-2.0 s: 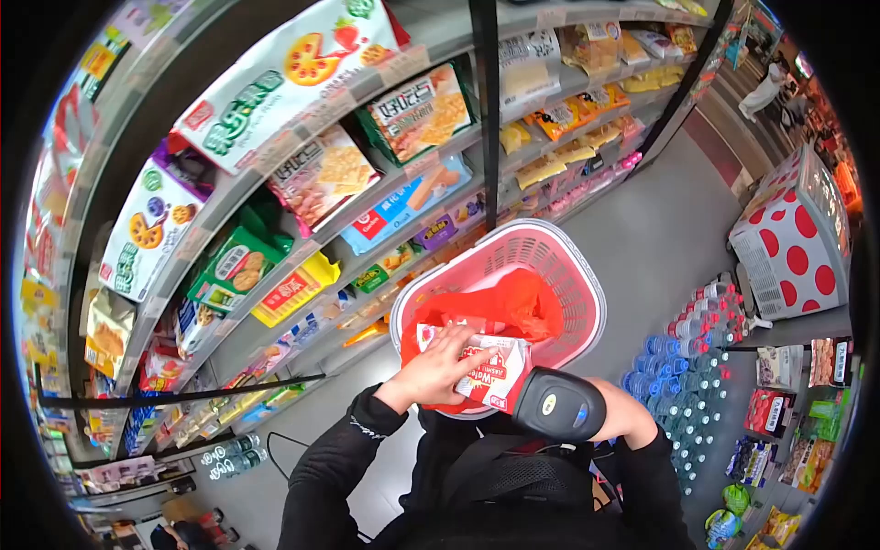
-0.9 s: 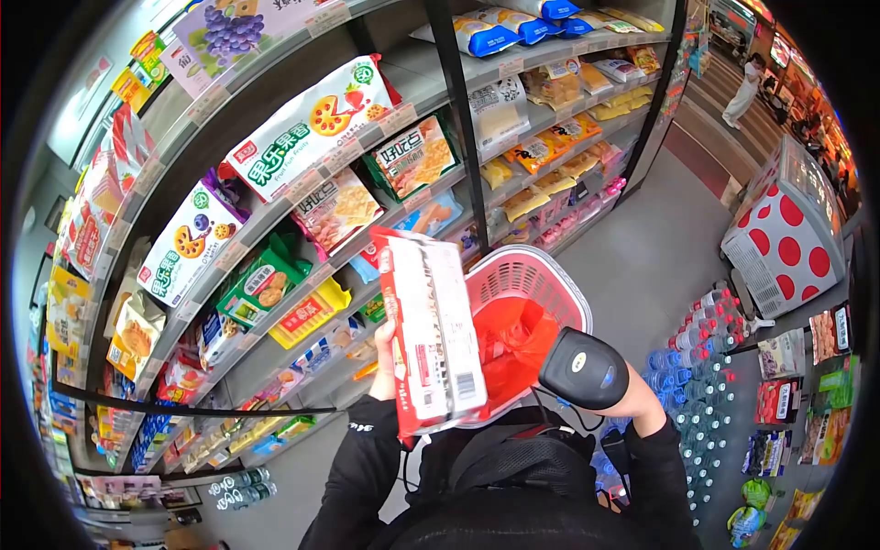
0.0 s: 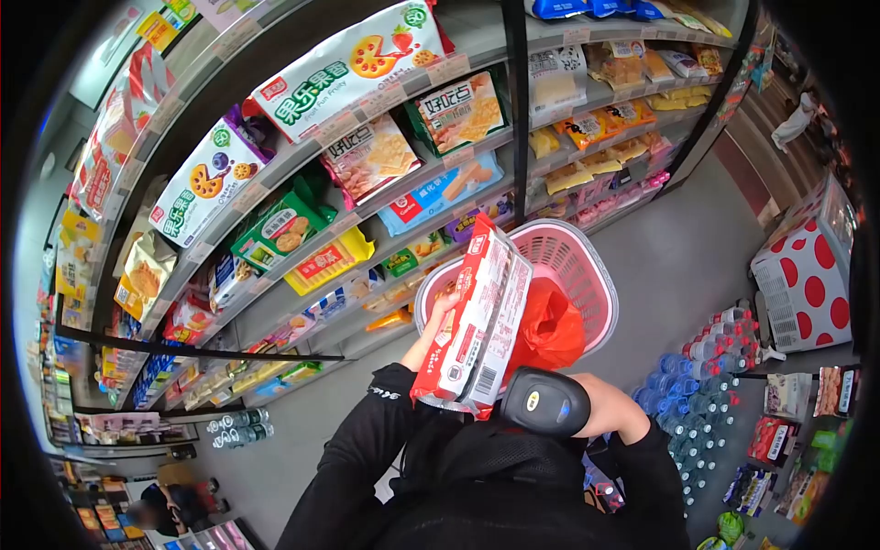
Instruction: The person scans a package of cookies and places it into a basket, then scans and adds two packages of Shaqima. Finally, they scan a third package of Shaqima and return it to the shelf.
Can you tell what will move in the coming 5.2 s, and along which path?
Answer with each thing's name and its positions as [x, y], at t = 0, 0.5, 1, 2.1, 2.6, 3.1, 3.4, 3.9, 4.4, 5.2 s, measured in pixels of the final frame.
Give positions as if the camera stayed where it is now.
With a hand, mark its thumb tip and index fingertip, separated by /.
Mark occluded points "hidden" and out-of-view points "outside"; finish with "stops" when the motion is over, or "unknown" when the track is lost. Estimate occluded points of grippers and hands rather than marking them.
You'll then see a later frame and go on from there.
black handheld barcode scanner: [546, 403] [446, 402] [280, 451] [254, 350] [254, 343] [253, 330] [253, 327] [261, 325] [261, 332] [306, 362]
red and white wafer package: [474, 319] [397, 375] [278, 400] [237, 343] [247, 328] [243, 334] [249, 334] [256, 331] [248, 331] hidden
left hand: [456, 294]/[493, 305] [380, 360]/[414, 356] [265, 398]/[280, 386] [234, 337]/[240, 343] [234, 323]/[242, 336] [236, 328]/[243, 332] [244, 332]/[256, 335] [245, 329]/[253, 330] [231, 329]/[243, 324] [242, 298]/[249, 291]
right hand: [556, 432]/[542, 397] [442, 439]/[440, 397] [286, 476]/[278, 445] [257, 371]/[254, 347] [260, 355]/[251, 339] [256, 346]/[255, 325] [255, 343]/[256, 319] [262, 344]/[263, 324] [259, 352]/[263, 335] [298, 386]/[308, 351]

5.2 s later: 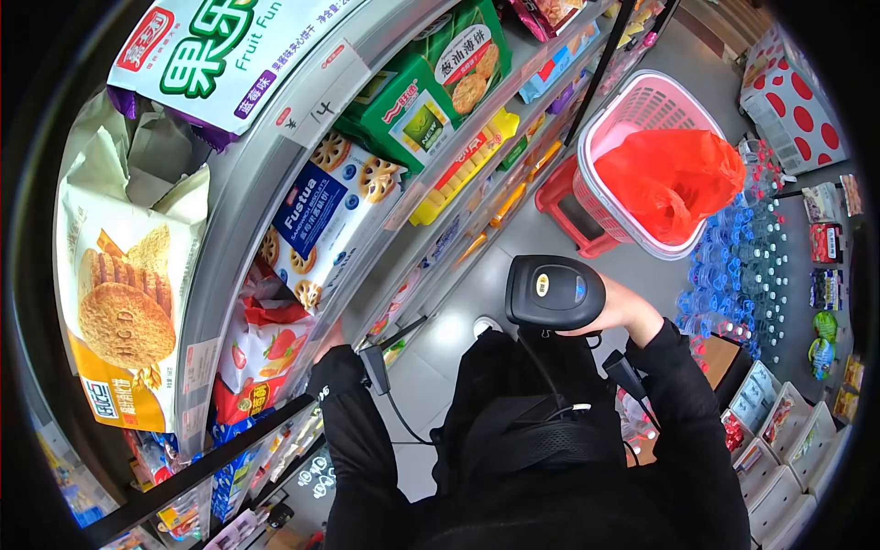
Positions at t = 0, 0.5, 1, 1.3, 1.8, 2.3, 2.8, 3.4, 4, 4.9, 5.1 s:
black handheld barcode scanner: [554, 293] [563, 289] [567, 297] [564, 308] [542, 366] [629, 346] [752, 248] [748, 258] [722, 271] [730, 214] [730, 181]
red and white wafer package: hidden hidden hidden hidden hidden hidden hidden hidden hidden [674, 156] [656, 145]
red plastic bag: [668, 179] [668, 179] [668, 179] [668, 179] [668, 179] [668, 179] [668, 179] [650, 181] [620, 199] [655, 146] [667, 174]
left hand: [307, 290]/[313, 274] [323, 305]/[323, 291] [345, 293]/[340, 280] [341, 295]/[331, 284] [387, 375]/[382, 357] [422, 347]/[419, 330] [665, 182]/[667, 173] [664, 210]/[658, 212] [636, 201]/[632, 205] [678, 136]/[665, 158] [656, 126]/[642, 157]
right hand: [561, 338]/[543, 276] [568, 334]/[552, 274] [569, 346]/[555, 275] [565, 361]/[550, 290] [552, 417]/[535, 362] [630, 399]/[625, 350] [756, 284]/[748, 236] [748, 280]/[741, 246] [723, 282]/[712, 259] [759, 245]/[750, 216] [740, 209]/[719, 168]

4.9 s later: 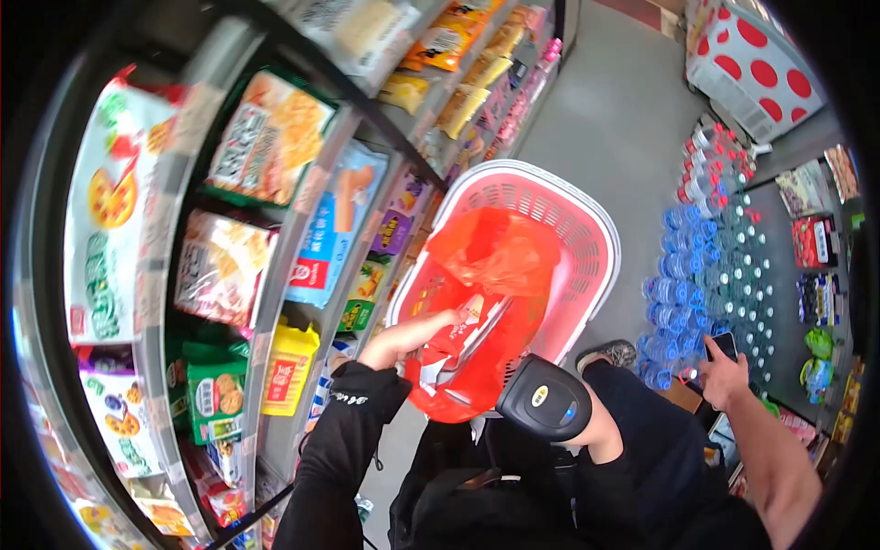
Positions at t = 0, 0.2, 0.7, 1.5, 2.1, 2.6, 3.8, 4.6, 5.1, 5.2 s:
black handheld barcode scanner: [545, 399] [478, 416] [345, 501] [334, 539] [322, 542] [293, 519] [304, 505] [312, 491] [301, 497] [299, 502]
red and white wafer package: [465, 337] [403, 365] [308, 442] [283, 491] [286, 511] [288, 519] [274, 490] [279, 440] [275, 449] [275, 449]
red plastic bag: [488, 282] [511, 312] stops
left hand: [461, 316]/[467, 329] [383, 360]/[407, 366] [287, 456]/[314, 446] [274, 496]/[300, 484] [286, 522]/[305, 500] [310, 524]/[291, 494] [277, 482]/[283, 466] [270, 453]/[274, 443] [276, 449]/[285, 446] [276, 453]/[283, 450]
right hand: [594, 430]/[591, 387] [483, 453]/[466, 398] [359, 525]/[337, 490] outside/[336, 540] outside/[317, 535] [306, 538]/[296, 515] [322, 523]/[312, 504] [328, 508]/[316, 486] [315, 515]/[304, 495] [317, 523]/[301, 498]

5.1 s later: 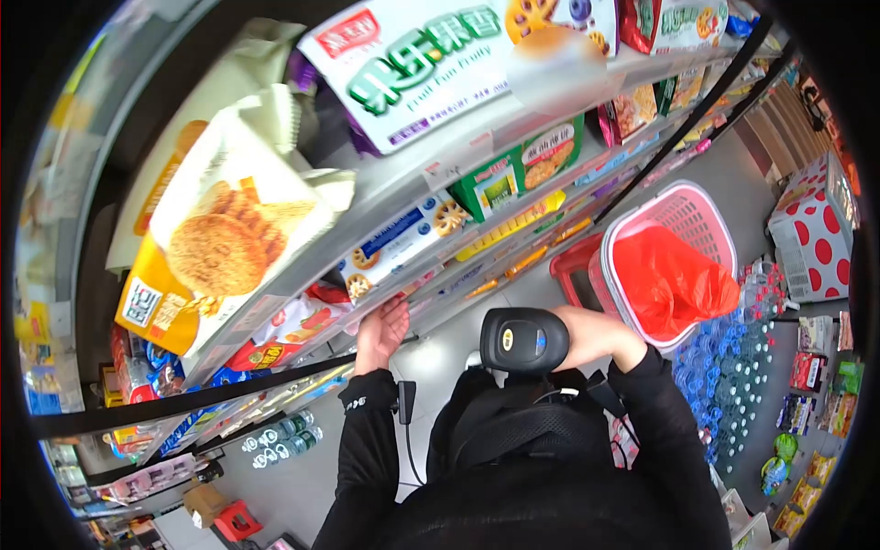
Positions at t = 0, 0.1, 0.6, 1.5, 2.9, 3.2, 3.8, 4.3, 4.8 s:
black handheld barcode scanner: [524, 341] [521, 347] [484, 392] [568, 426] [703, 421] [664, 467] [658, 471] [714, 388] [730, 335]
left hand: [379, 298]/[396, 299] [380, 302]/[395, 302] [383, 337]/[398, 331] [412, 367]/[423, 360] [495, 457]/[500, 445] [458, 492]/[463, 481] [457, 494]/[463, 485] [547, 430]/[551, 420] [621, 378]/[622, 371]
right hand: [545, 370]/[528, 340] [542, 381]/[523, 343] [486, 434]/[470, 377] [558, 465]/[563, 424] [688, 447]/[697, 424] [652, 489]/[661, 468] [648, 495]/[655, 472] [708, 414]/[710, 391] [726, 359]/[725, 340]

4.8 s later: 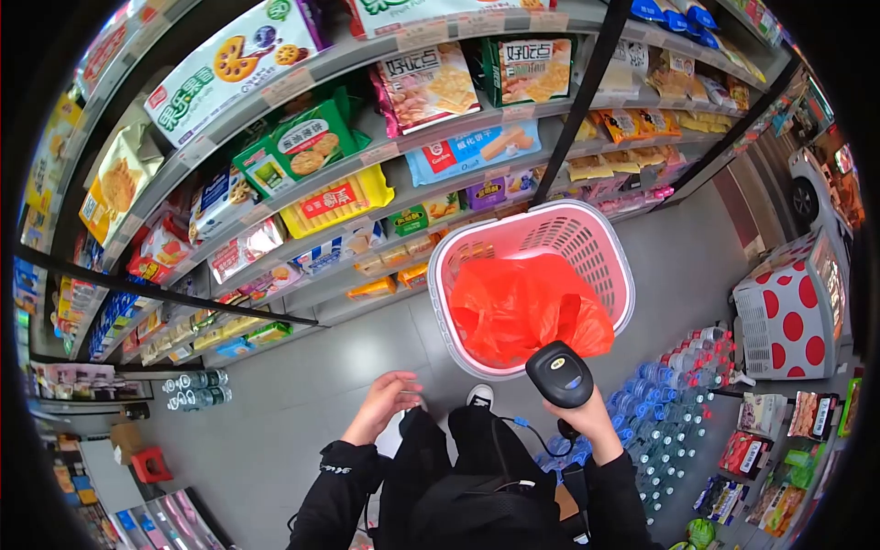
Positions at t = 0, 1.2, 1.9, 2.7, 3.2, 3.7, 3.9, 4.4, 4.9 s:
black handheld barcode scanner: [560, 375] [517, 358] [606, 353] [585, 314] [590, 318] [584, 332] [586, 335] [618, 311] [643, 294]
red plastic bag: [527, 308] [527, 308] [522, 299] [525, 295] [529, 283] [523, 294] [525, 294] [550, 283] [576, 274]
pink plastic basket: [531, 287] [531, 287] [531, 287] [531, 287] [533, 275] [526, 285] [528, 287] [556, 273] [582, 264]
left hand: [404, 383]/[413, 377] [387, 305]/[397, 306] [454, 316]/[467, 286] [536, 310]/[530, 304] [447, 287]/[424, 265] [458, 313]/[460, 309] [458, 314]/[463, 307] [495, 295]/[499, 289] [531, 287]/[531, 280]
right hand: [545, 403]/[553, 380] [495, 382]/[509, 363] [575, 371]/[595, 354] [577, 337]/[579, 324] [577, 341]/[581, 327] [569, 354]/[573, 346] [571, 355]/[575, 347] [604, 329]/[608, 321] [634, 311]/[634, 305]

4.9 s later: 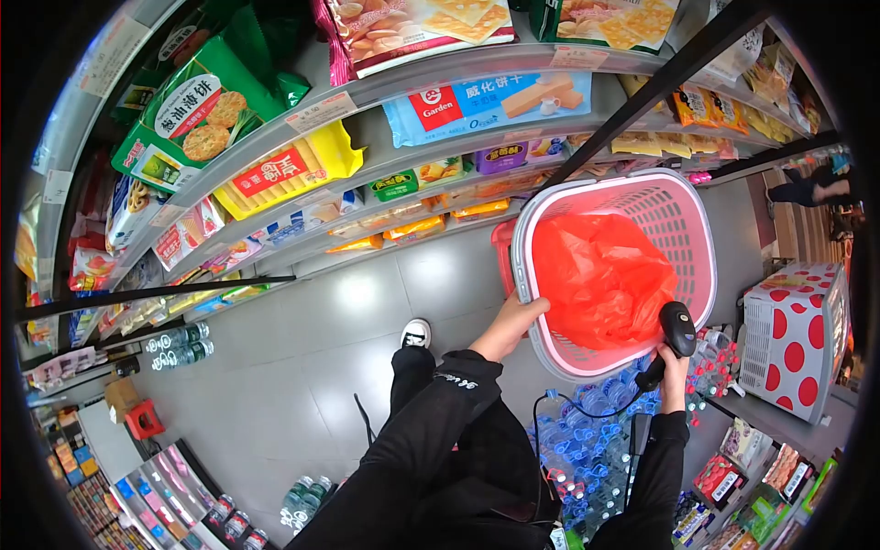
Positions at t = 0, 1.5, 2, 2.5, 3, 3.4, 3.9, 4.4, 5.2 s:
black handheld barcode scanner: [677, 329] [338, 467] [316, 464] [485, 410] [476, 372] [469, 354] [478, 336] [479, 331] [477, 351]
orange Shaqima package: hidden [372, 222] [372, 222] [372, 222] [372, 222] [372, 222] [372, 222] [382, 228] [374, 250]
left hand: [547, 303]/[547, 287] [239, 383]/[258, 361] [205, 368]/[219, 345] [263, 281]/[275, 267] [342, 283]/[344, 271] [363, 272]/[351, 247] [379, 240]/[373, 213] [383, 230]/[373, 211] [365, 260]/[364, 231]
right hand: [661, 346]/[663, 339] [345, 504]/[341, 455] [329, 507]/[323, 452] [464, 450]/[478, 402] [472, 401]/[477, 367] [463, 374]/[471, 354] [469, 352]/[480, 329] [467, 346]/[482, 321] [465, 367]/[482, 341]

